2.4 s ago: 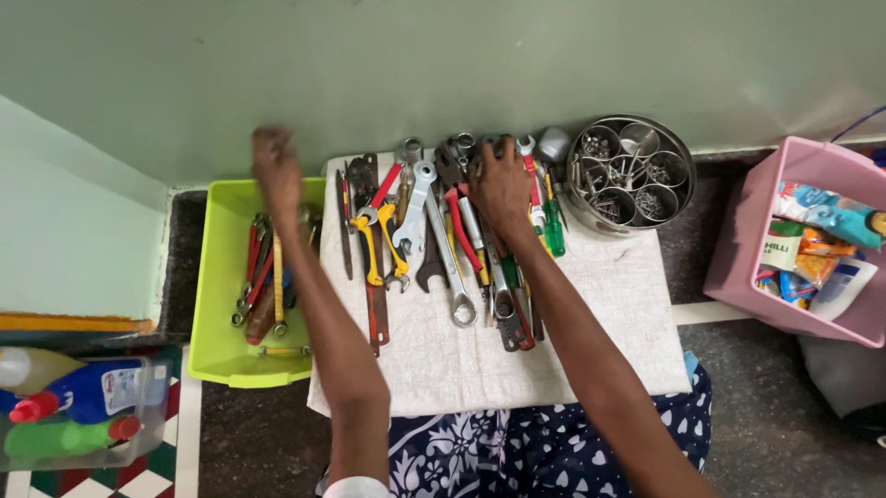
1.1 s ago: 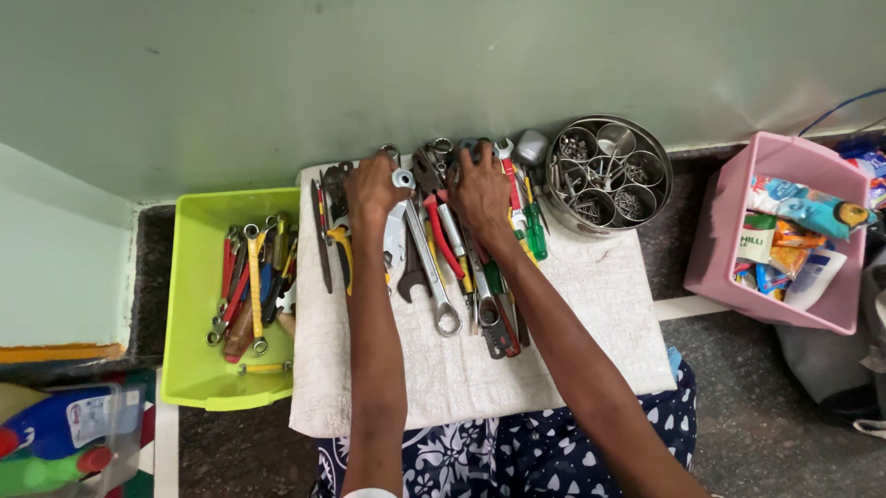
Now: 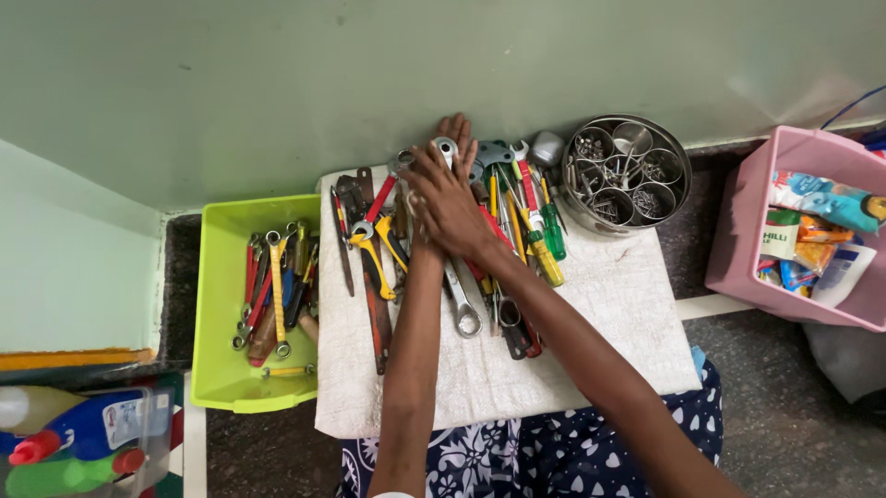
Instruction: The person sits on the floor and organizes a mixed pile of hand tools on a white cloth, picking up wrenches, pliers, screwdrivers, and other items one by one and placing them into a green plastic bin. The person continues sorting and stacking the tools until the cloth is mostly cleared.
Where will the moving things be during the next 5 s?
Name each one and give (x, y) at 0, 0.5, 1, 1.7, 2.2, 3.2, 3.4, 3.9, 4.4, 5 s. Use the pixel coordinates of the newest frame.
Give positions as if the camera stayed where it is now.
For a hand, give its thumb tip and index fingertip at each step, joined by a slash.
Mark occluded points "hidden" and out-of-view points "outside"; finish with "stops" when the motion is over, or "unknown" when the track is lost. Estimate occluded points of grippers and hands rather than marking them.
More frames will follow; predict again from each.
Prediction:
silver ratchet wrench: (444, 160) (442, 169) (439, 178) (267, 222) hidden hidden hidden hidden hidden hidden
long yellow-handled screwdriver: (534, 238) (534, 238) (534, 238) hidden hidden (547, 221) (549, 211) (510, 180) stops
small wiping rag: hidden hidden hidden hidden hidden (549, 151) (593, 118) (575, 152) (559, 183) (553, 171)
left hand: (413, 149)/(444, 118) (426, 150)/(442, 122) (424, 148)/(441, 120) (282, 221)/(269, 206) (307, 243)/(305, 234) (552, 198)/(559, 201) (555, 211)/(560, 221) (521, 169)/(519, 193) (523, 169)/(541, 163) (523, 168)/(541, 163)
right hand: (418, 197)/(405, 168) (432, 227)/(412, 190) (445, 205)/(427, 177) (510, 205)/(500, 187) (511, 207)/(499, 187) (573, 117)/(561, 132) (627, 83)/(609, 92) (534, 200)/(545, 190) (552, 196)/(561, 163) (552, 221)/(557, 214)

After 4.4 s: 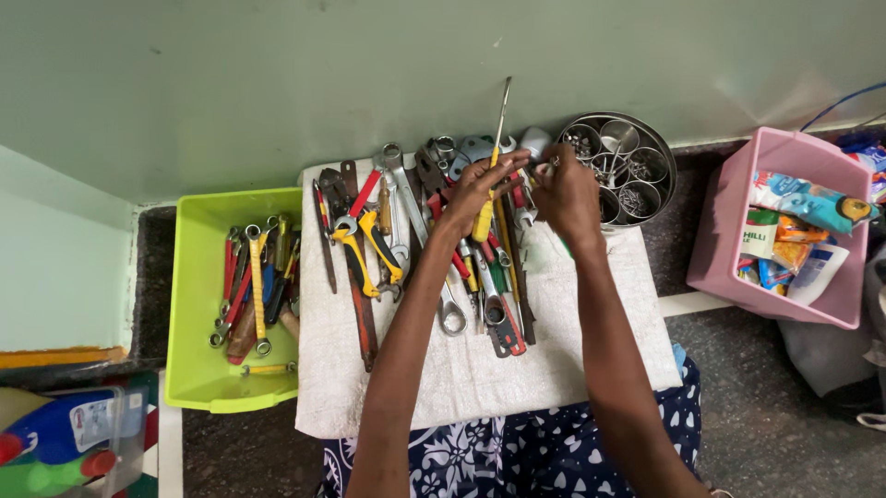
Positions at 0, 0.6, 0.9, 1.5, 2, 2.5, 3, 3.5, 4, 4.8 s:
long yellow-handled screwdriver: (491, 173) (492, 173) (494, 174) (494, 171) (487, 161) (486, 161) (264, 272) (274, 287) (288, 307) (288, 307)
green-handled screwdriver: hidden hidden (534, 190) (518, 156) (521, 139) (512, 160) (274, 265) hidden hidden hidden
red-handled open-end spanner: (364, 194) (364, 194) (364, 194) (364, 194) (364, 194) (364, 194) (364, 194) (364, 194) (378, 186) (400, 173)
small wooden-handled screwdriver: (385, 209) (385, 209) (385, 209) (385, 209) (385, 209) (385, 209) (385, 209) (385, 209) (393, 200) (407, 185)
small wiping rag: (543, 176) (537, 163) (534, 156) (528, 141) (525, 150) hidden hidden hidden hidden hidden
left hand: (507, 161)/(525, 155) (507, 160)/(526, 155) (513, 170)/(526, 160) (512, 194)/(519, 164) (511, 180)/(503, 165) (498, 182)/(501, 176) (280, 277)/(261, 268) (289, 279)/(283, 283) (397, 188)/(377, 184) (398, 157)/(398, 156)
right hand: (535, 188)/(545, 155) (535, 214)/(540, 208) (539, 161)/(540, 152) (524, 147)/(555, 113) (524, 153)/(516, 149) (500, 168)/(507, 159) (495, 167)/(504, 155) (494, 167)/(504, 155) (498, 170)/(511, 150) (496, 170)/(511, 147)

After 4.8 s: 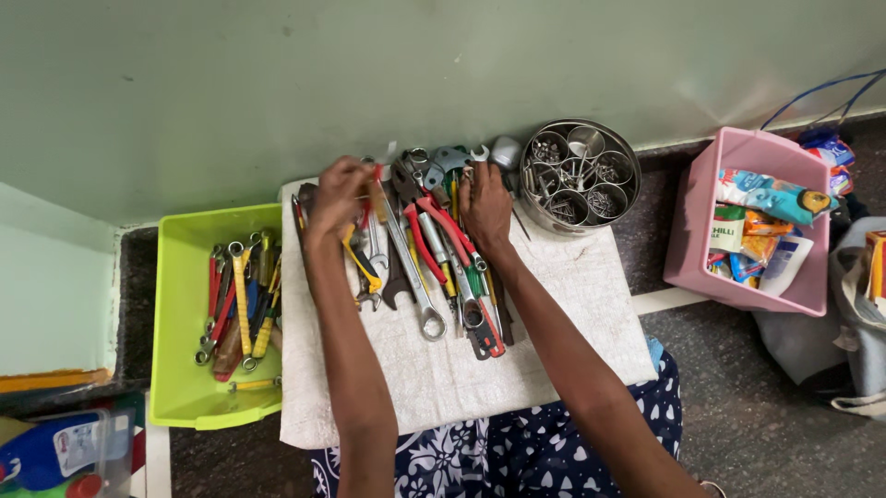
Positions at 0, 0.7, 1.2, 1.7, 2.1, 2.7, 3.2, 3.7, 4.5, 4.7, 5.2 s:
red-handled open-end spanner: (371, 187) (450, 183) (460, 211) (424, 173) (428, 173) (430, 178) (417, 184) (421, 179) (417, 192) (304, 181) (256, 259)
small wooden-handled screwdriver: (378, 198) (434, 193) (446, 197) (423, 203) (424, 212) (435, 181) (445, 153) (440, 151) (407, 167) (296, 138) hidden
small wiping rag: hidden (495, 162) (483, 166) (470, 171) (460, 174) (463, 177) (466, 180) (444, 160) hidden hidden hidden
left hand: (369, 171)/(370, 170) (446, 174)/(453, 154) (464, 188)/(471, 175) (424, 175)/(421, 162) (428, 174)/(425, 164) (410, 165)/(409, 165) (410, 161)/(422, 164) (425, 164)/(441, 163) (393, 151)/(414, 145) (294, 155)/(309, 147) (258, 265)/(251, 266)
right hand: (465, 178)/(478, 156) (488, 171)/(488, 157) (457, 126)/(468, 138) (439, 209)/(448, 159) (452, 168)/(458, 165) (409, 213)/(419, 195) (456, 185)/(455, 170) (436, 160)/(453, 139) (457, 178)/(465, 163) stops

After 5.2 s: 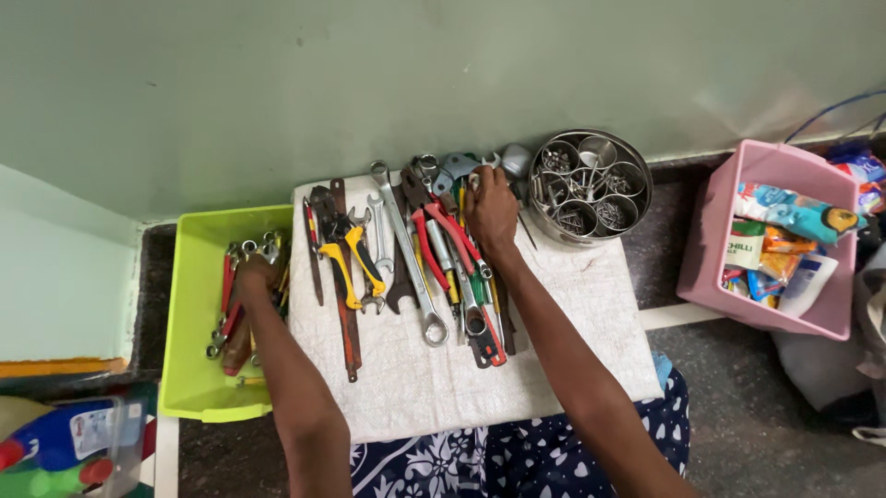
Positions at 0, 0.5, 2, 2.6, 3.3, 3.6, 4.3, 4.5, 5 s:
silver open-end spanner: (381, 235) (381, 235) (418, 194) (406, 193) (411, 197) (408, 197) (414, 213) stops
red-handled open-end spanner: (490, 199) (490, 199) (490, 199) (490, 199) (490, 199) (490, 199) (465, 192) (457, 190) (440, 185)
small wiping rag: hidden hidden hidden (406, 212) hidden hidden hidden hidden (470, 172)
left hand: (272, 261)/(266, 263) (275, 251)/(270, 252) (416, 160)/(430, 150) (393, 160)/(420, 136) (402, 161)/(429, 143) (399, 160)/(420, 142) (414, 161)/(420, 150) (421, 164)/(425, 144) (443, 179)/(448, 148)
right hand: (469, 187)/(477, 174) (469, 189)/(478, 175) (473, 189)/(482, 175) (419, 222)/(422, 187) (407, 192)/(421, 174) (408, 209)/(418, 187) (494, 206)/(506, 195) (487, 209)/(505, 200) (458, 166)/(466, 156)

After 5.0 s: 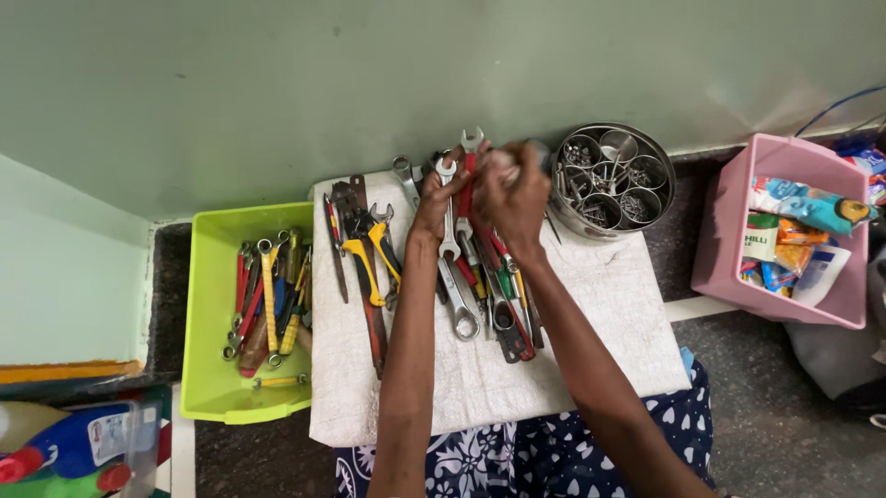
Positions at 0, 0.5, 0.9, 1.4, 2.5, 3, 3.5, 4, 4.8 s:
silver open-end spanner: (447, 210) (451, 219) (432, 210) (439, 206) hidden (295, 296) stops
red-handled open-end spanner: (468, 180) (472, 196) (441, 175) (448, 186) hidden hidden hidden hidden (303, 283)
metal file and thin red-yellow screwdriver: (336, 246) (336, 246) (336, 246) (336, 246) (336, 246) (335, 246) (329, 236) (308, 221) (458, 210)
small wiping rag: (498, 166) (486, 146) (455, 209) (483, 199) (485, 198) (485, 198) (485, 198) (485, 198) (498, 177)
left hand: (467, 175)/(469, 143) (471, 186)/(475, 158) (435, 172)/(423, 142) (430, 165)/(408, 128) (300, 241)/(274, 233) (337, 222)/(318, 209) (329, 212)/(312, 209) (293, 184)/(277, 173) (468, 167)/(471, 164)
right hand: (487, 159)/(494, 150) (504, 115)/(497, 116) (452, 199)/(460, 194) (504, 172)/(500, 191) (511, 170)/(508, 184) (509, 170)/(508, 187) (508, 170)/(507, 185) (510, 170)/(508, 183) (517, 152)/(513, 151)

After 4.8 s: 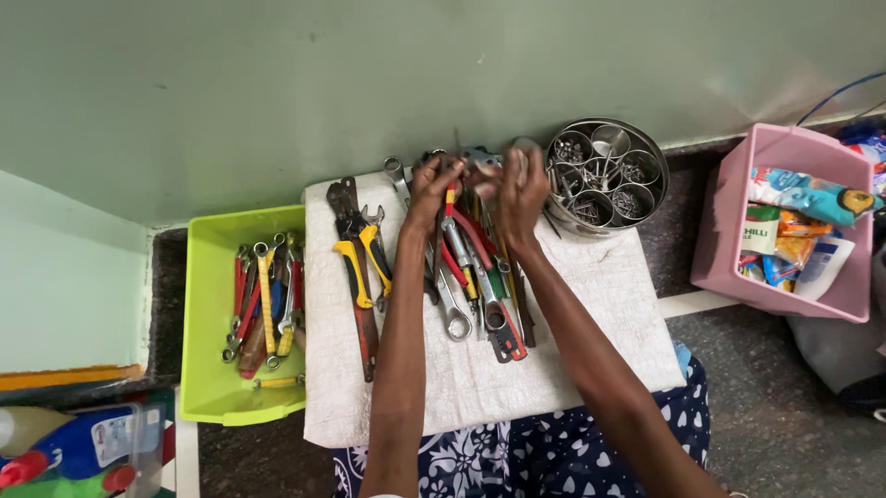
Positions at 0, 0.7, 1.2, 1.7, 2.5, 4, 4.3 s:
metal file and thin red-yellow screwdriver: (447, 210) (449, 202) (442, 212) (425, 180) (443, 168) hidden hidden
small wiping rag: (486, 177) (460, 191) (468, 154) (441, 183) (455, 180) hidden hidden
left hand: (457, 167)/(461, 164) (451, 160)/(449, 158) (436, 150)/(451, 148) (406, 153)/(416, 148) (425, 148)/(450, 158) (278, 233)/(273, 233) (418, 178)/(409, 182)
right hand: (504, 153)/(501, 151) (442, 199)/(463, 179) (467, 162)/(476, 186) (428, 190)/(449, 180) (450, 177)/(456, 177) (507, 179)/(508, 184) (506, 180)/(509, 188)

